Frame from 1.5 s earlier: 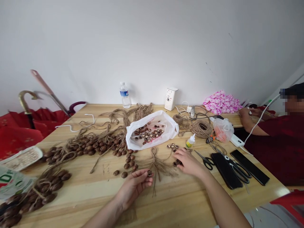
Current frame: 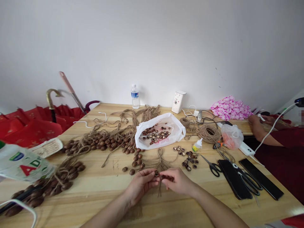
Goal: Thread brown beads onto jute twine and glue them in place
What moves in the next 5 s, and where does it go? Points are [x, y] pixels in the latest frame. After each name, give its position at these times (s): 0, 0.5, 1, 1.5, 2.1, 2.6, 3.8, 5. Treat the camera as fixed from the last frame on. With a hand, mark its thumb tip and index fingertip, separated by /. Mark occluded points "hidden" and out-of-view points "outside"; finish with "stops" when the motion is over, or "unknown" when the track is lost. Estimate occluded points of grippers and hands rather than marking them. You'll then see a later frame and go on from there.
brown nutshell bead half: [162, 177] [160, 177] [168, 178] [166, 182] hidden hidden [161, 177] hidden
left hand: [156, 173]/[157, 171] [156, 173]/[157, 171] [155, 173]/[155, 171] [156, 173]/[157, 171] [157, 175]/[160, 174] [159, 177]/[162, 177] [156, 174]/[158, 177] [160, 179]/[159, 176]
right hand: [164, 180]/[158, 177] [164, 179]/[157, 174] [165, 180]/[164, 179] [168, 184]/[167, 184] [160, 178]/[156, 174] [159, 179]/[155, 176] [161, 179]/[159, 176] [160, 180]/[160, 185]

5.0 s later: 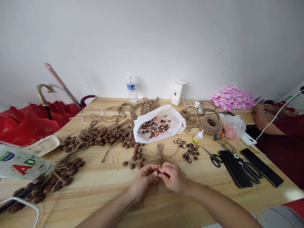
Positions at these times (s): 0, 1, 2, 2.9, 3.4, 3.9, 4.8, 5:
left hand: [160, 172]/[160, 169] [157, 166]/[155, 167] [157, 167]/[150, 169] [158, 168]/[151, 170] [157, 167]/[151, 170] [157, 168]/[151, 170] [156, 166]/[150, 167] [156, 167]/[149, 168]
right hand: [160, 173]/[161, 178] [175, 150]/[166, 152] [170, 152]/[166, 155] [169, 153]/[166, 156] stops

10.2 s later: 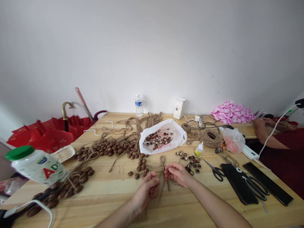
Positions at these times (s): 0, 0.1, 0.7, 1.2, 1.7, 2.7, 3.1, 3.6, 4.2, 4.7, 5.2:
brown nutshell bead half: hidden hidden hidden hidden hidden hidden hidden [156, 177] hidden hidden [148, 180]
brown nutshell bead half: hidden hidden hidden hidden hidden hidden hidden [156, 178] hidden hidden [148, 181]
left hand: [159, 178]/[154, 176] [159, 179]/[154, 177] [159, 179]/[153, 177] [159, 178]/[151, 178] [159, 178]/[151, 178] [158, 175]/[151, 179] [159, 178]/[155, 176] [157, 180]/[159, 173] [148, 180]/[151, 181] [156, 183]/[156, 191] [163, 190]/[168, 187]
right hand: [169, 169]/[167, 169] [169, 169]/[167, 169] [169, 169]/[166, 169] [169, 169]/[167, 169] [169, 169]/[166, 169] [169, 169]/[167, 169] [169, 168]/[167, 169] [169, 169]/[167, 170] [174, 164]/[172, 164] [192, 157]/[190, 156] [190, 169]/[187, 169]

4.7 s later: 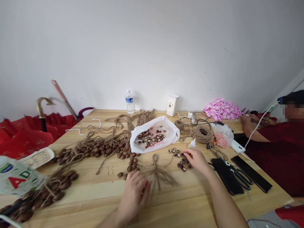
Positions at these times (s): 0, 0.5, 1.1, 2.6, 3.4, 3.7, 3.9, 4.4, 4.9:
brown nutshell bead half: [180, 165] [178, 165] [154, 184] [155, 186] [186, 152] [183, 155] hidden hidden hidden
left hand: [148, 182]/[148, 190] [156, 189]/[160, 185] [155, 187]/[153, 178] [156, 191]/[153, 184] [154, 183]/[156, 190] [153, 181]/[156, 193] [154, 181]/[158, 189] [157, 183]/[157, 188] [156, 181]/[157, 184]
right hand: [185, 153]/[183, 153] [182, 165]/[180, 165] [160, 186]/[159, 189] [160, 186]/[161, 191] [187, 150]/[185, 151] [185, 157]/[180, 154] [185, 156]/[180, 155] [178, 153]/[177, 152] [177, 155]/[174, 155]

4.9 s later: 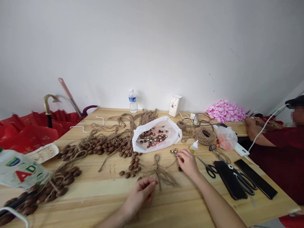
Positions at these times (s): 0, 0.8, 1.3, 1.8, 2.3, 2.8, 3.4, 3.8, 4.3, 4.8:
small glue bottle with yellow label: [193, 148] [193, 148] [193, 148] [193, 148] [193, 148] [194, 148] [177, 161] [164, 162] [156, 163] [163, 153]
dark hollow nutshell bead half: [179, 156] [155, 182] [155, 184] [156, 185] [155, 183] [156, 181] [153, 178] [152, 177] [152, 180] [151, 177]
left hand: [157, 182]/[158, 185] [155, 185]/[156, 179] [156, 187]/[155, 183] [156, 188]/[157, 183] [155, 187]/[156, 180] [154, 184]/[156, 176] [152, 181]/[154, 173] [151, 179]/[153, 174] [151, 180]/[152, 176] [150, 179]/[151, 174]
right hand: [179, 156]/[176, 156] [159, 187]/[156, 186] [161, 187]/[158, 189] [161, 188]/[158, 191] [172, 171]/[170, 177] [188, 149]/[194, 144] [175, 166]/[175, 153] [160, 163]/[162, 156] [148, 175]/[154, 165] [161, 146]/[167, 141]

